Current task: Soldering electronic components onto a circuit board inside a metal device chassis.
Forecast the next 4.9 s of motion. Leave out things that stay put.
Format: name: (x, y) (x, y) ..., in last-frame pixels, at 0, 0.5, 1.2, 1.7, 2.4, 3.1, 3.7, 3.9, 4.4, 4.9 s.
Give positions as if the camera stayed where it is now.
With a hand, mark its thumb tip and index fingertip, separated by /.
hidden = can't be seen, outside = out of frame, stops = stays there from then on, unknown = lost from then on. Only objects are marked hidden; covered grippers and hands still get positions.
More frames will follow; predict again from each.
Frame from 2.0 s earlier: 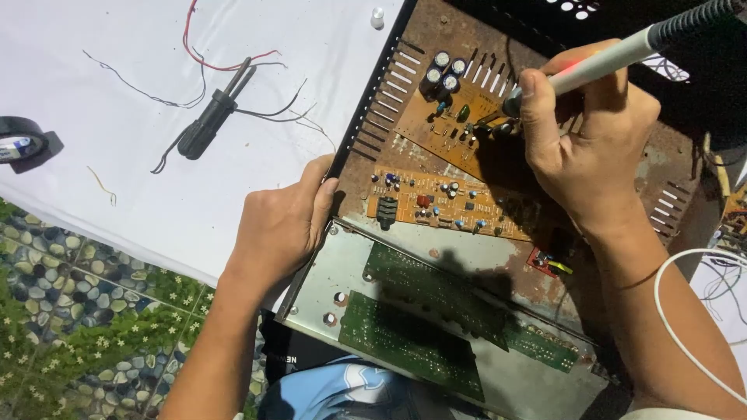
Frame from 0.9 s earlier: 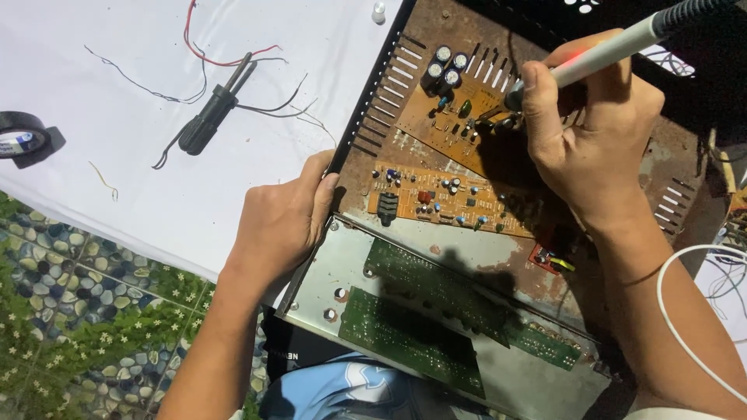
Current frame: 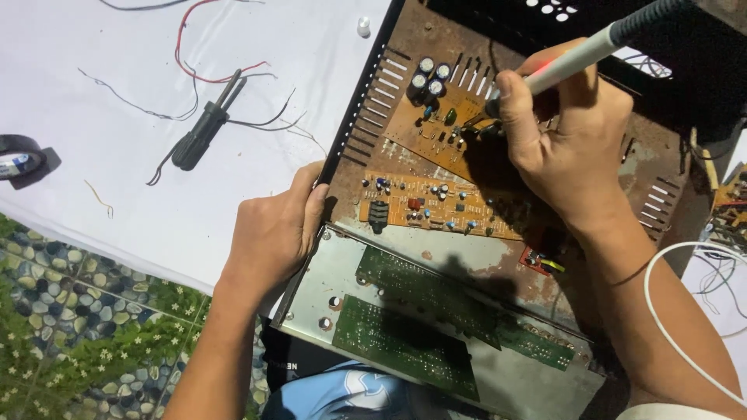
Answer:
left hand: (319, 192)/(323, 170) (319, 192)/(324, 159) (318, 192)/(325, 153) (317, 193)/(322, 154) (316, 192)/(322, 155) (316, 193)/(321, 156) (320, 193)/(325, 154) (320, 192)/(326, 153) (321, 191)/(329, 151) (324, 194)/(331, 149)
right hand: (510, 74)/(526, 77) (509, 78)/(522, 79) (514, 82)/(522, 85) (515, 83)/(528, 81) (521, 82)/(533, 82) (524, 80)/(535, 79) (519, 79)/(528, 81) stops

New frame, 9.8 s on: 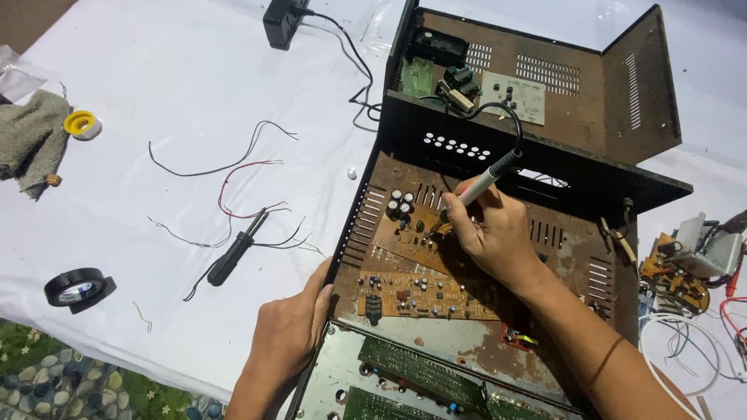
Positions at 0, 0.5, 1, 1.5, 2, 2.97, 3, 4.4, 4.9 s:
white and grey soldering iron: (474, 190) (473, 191) (472, 190) (477, 193) (486, 187) (486, 187) (486, 188) (486, 187) (544, 154)
left hand: (327, 292)/(330, 258) (327, 291)/(333, 258) (327, 292)/(332, 257) (326, 291)/(332, 257) (326, 291)/(333, 257) (327, 292)/(332, 257) (327, 291)/(333, 257) (327, 292)/(332, 256) (321, 297)/(315, 254)
right hand: (449, 201)/(457, 199) (448, 202)/(456, 199) (447, 203)/(455, 201) (450, 207)/(454, 205) (457, 206)/(468, 205) (457, 203)/(465, 203) (456, 204)/(465, 203) (456, 203)/(465, 205) (506, 167)/(510, 172)

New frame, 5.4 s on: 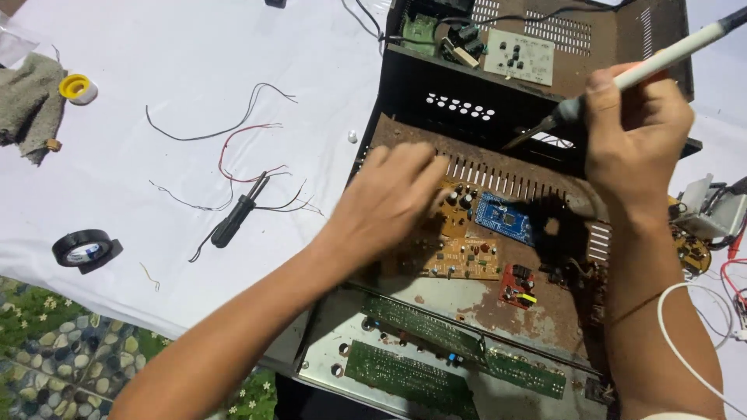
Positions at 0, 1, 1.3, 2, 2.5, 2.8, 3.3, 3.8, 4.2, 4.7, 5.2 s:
white and grey soldering iron: (630, 78) (657, 76) (643, 79) (627, 85) (606, 93) stops
left hand: (451, 188)/(434, 168) (460, 182)/(461, 182) (409, 216)/(421, 217) (420, 239)/(408, 228) (403, 238)/(405, 234) (423, 254)/(408, 235) (401, 248)/(416, 243) (391, 255)/(410, 248) (381, 264)/(410, 250) (385, 244)/(395, 237) (386, 244)/(396, 230)
right hand: (592, 76)/(590, 81) (628, 67)/(627, 80) (614, 70)/(613, 81) (602, 74)/(599, 85) (578, 85)/(580, 94) (583, 82)/(583, 90) (585, 83)/(585, 90) (586, 84)/(587, 92) (583, 84)/(586, 96) stops

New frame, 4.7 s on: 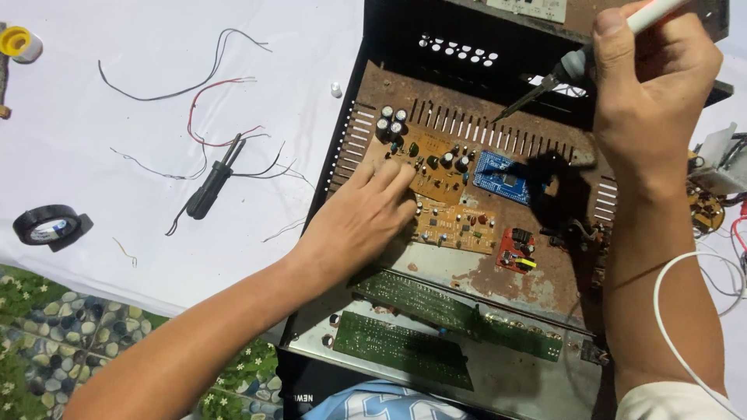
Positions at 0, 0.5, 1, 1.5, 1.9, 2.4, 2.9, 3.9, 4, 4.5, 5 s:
white and grey soldering iron: (630, 26) (634, 27) (583, 48) (612, 29) (572, 50) (562, 63) stops
short thin wire: hidden hidden hidden hidden hidden hidden hidden (432, 202) (433, 202) (431, 206) (445, 209)
left hand: (376, 211)/(387, 203) (377, 210)/(388, 195) (415, 252)/(385, 184) (411, 209)/(392, 193) (383, 202)/(383, 198) (409, 225)/(385, 199) (407, 224)/(383, 203) (384, 211)/(396, 206) (384, 208)/(399, 206) (390, 210)/(404, 208) (422, 215)/(432, 211)
right hand: (608, 12)/(607, 29) (613, 9)/(609, 34) (559, 40)/(568, 51) (597, 19)/(603, 36) (551, 53)/(563, 60) (536, 67)/(552, 77) (546, 69)/(559, 82) (462, 244)/(458, 204) (457, 244)/(457, 203) (444, 221)/(437, 213) (445, 214)/(452, 208)

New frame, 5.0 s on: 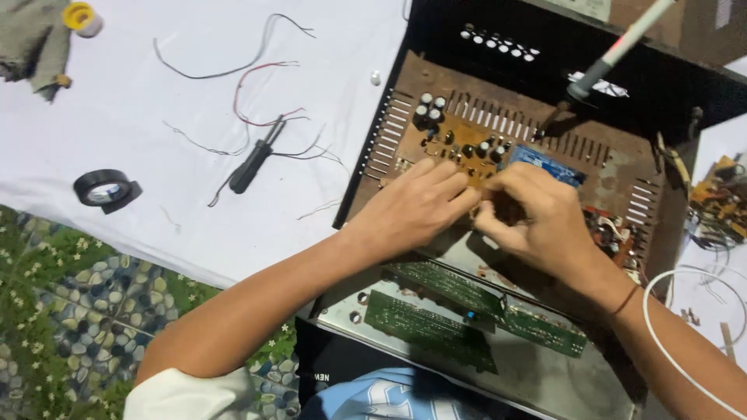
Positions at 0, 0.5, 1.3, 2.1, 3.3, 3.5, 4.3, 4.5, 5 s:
small dark lighter: hidden hidden hidden outside (502, 205) stops
left hand: (457, 201)/(467, 198) (445, 180)/(462, 178) (432, 183)/(461, 168) (456, 183)/(475, 163) (462, 191)/(477, 179) (460, 189)/(472, 182) (460, 201)/(479, 190) stops
right hand: (480, 200)/(488, 195) (581, 295)/(567, 283) (708, 391)/(695, 372) outside (505, 186)/(490, 223) (503, 180)/(492, 221) stops

